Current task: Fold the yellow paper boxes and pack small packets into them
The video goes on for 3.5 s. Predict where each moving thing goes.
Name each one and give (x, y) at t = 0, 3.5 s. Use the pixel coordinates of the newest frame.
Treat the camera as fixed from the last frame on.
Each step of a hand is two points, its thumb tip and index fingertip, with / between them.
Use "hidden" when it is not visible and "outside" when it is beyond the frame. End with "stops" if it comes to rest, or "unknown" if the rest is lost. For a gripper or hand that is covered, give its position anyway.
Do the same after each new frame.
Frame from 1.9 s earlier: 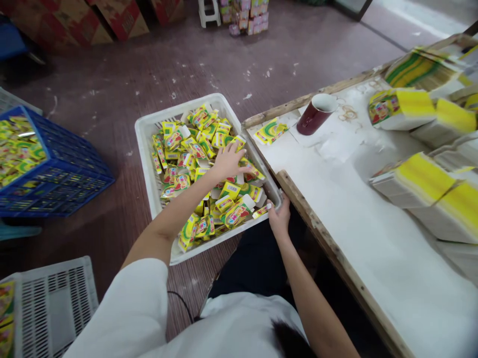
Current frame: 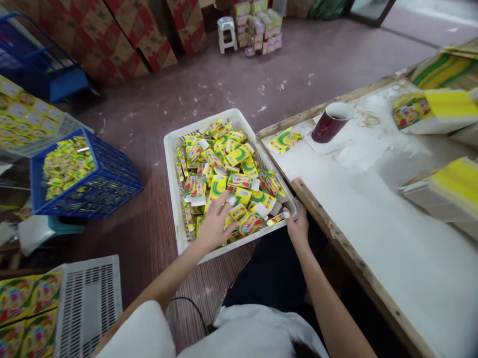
white plastic basket filled with yellow boxes: (226, 183) (127, 279)
left hand: (233, 220)/(229, 202) (33, 302)/(27, 317)
right hand: (284, 208)/(293, 199) (212, 259)/(217, 250)

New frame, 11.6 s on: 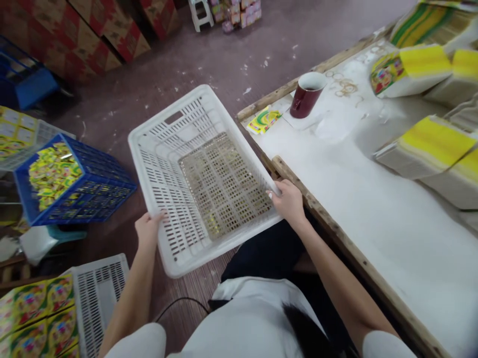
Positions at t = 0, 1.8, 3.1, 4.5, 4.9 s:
empty white plastic basket: (203, 179) (208, 187) (237, 152) stops
stack of flat yellow paper boxes: hidden hidden outside outside (415, 237)
right hand: (268, 191)/(267, 191) (267, 211)/(274, 193) outside outside (390, 233)/(438, 210)

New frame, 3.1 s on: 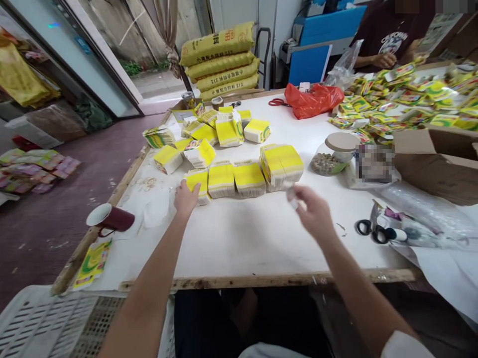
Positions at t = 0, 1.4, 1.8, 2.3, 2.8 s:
stack of flat yellow paper boxes: (282, 162) (246, 218) (232, 240) (227, 238) (224, 237)
left hand: (198, 184)/(185, 180) (168, 306)/(165, 293) (197, 312)/(196, 304) (206, 319)/(212, 320) unknown
right hand: (287, 198)/(285, 190) (242, 212)/(240, 187) (224, 252)/(222, 219) (220, 251)/(234, 216) (221, 252)/(233, 216)

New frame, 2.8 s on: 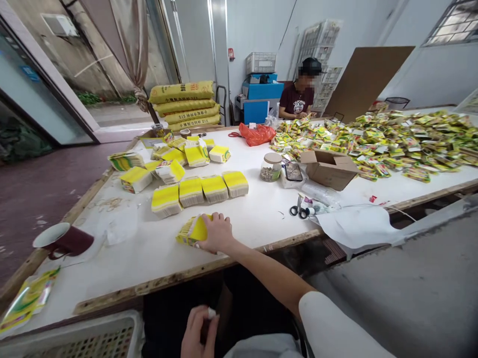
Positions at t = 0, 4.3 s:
stack of flat yellow paper boxes: (196, 233) (186, 350)
right hand: (194, 246)/(202, 216) (182, 234)/(188, 241)

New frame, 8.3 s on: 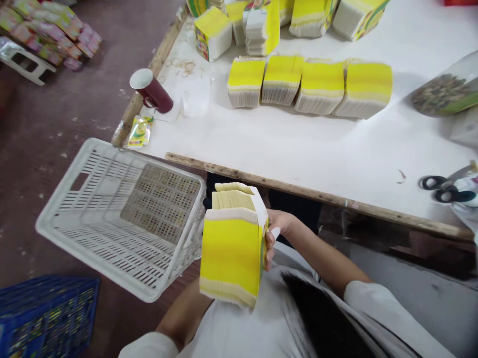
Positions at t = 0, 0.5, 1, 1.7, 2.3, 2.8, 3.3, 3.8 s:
stack of flat yellow paper boxes: hidden (240, 214) (248, 168) (246, 137) (242, 134) (234, 133) (236, 138) (234, 126)

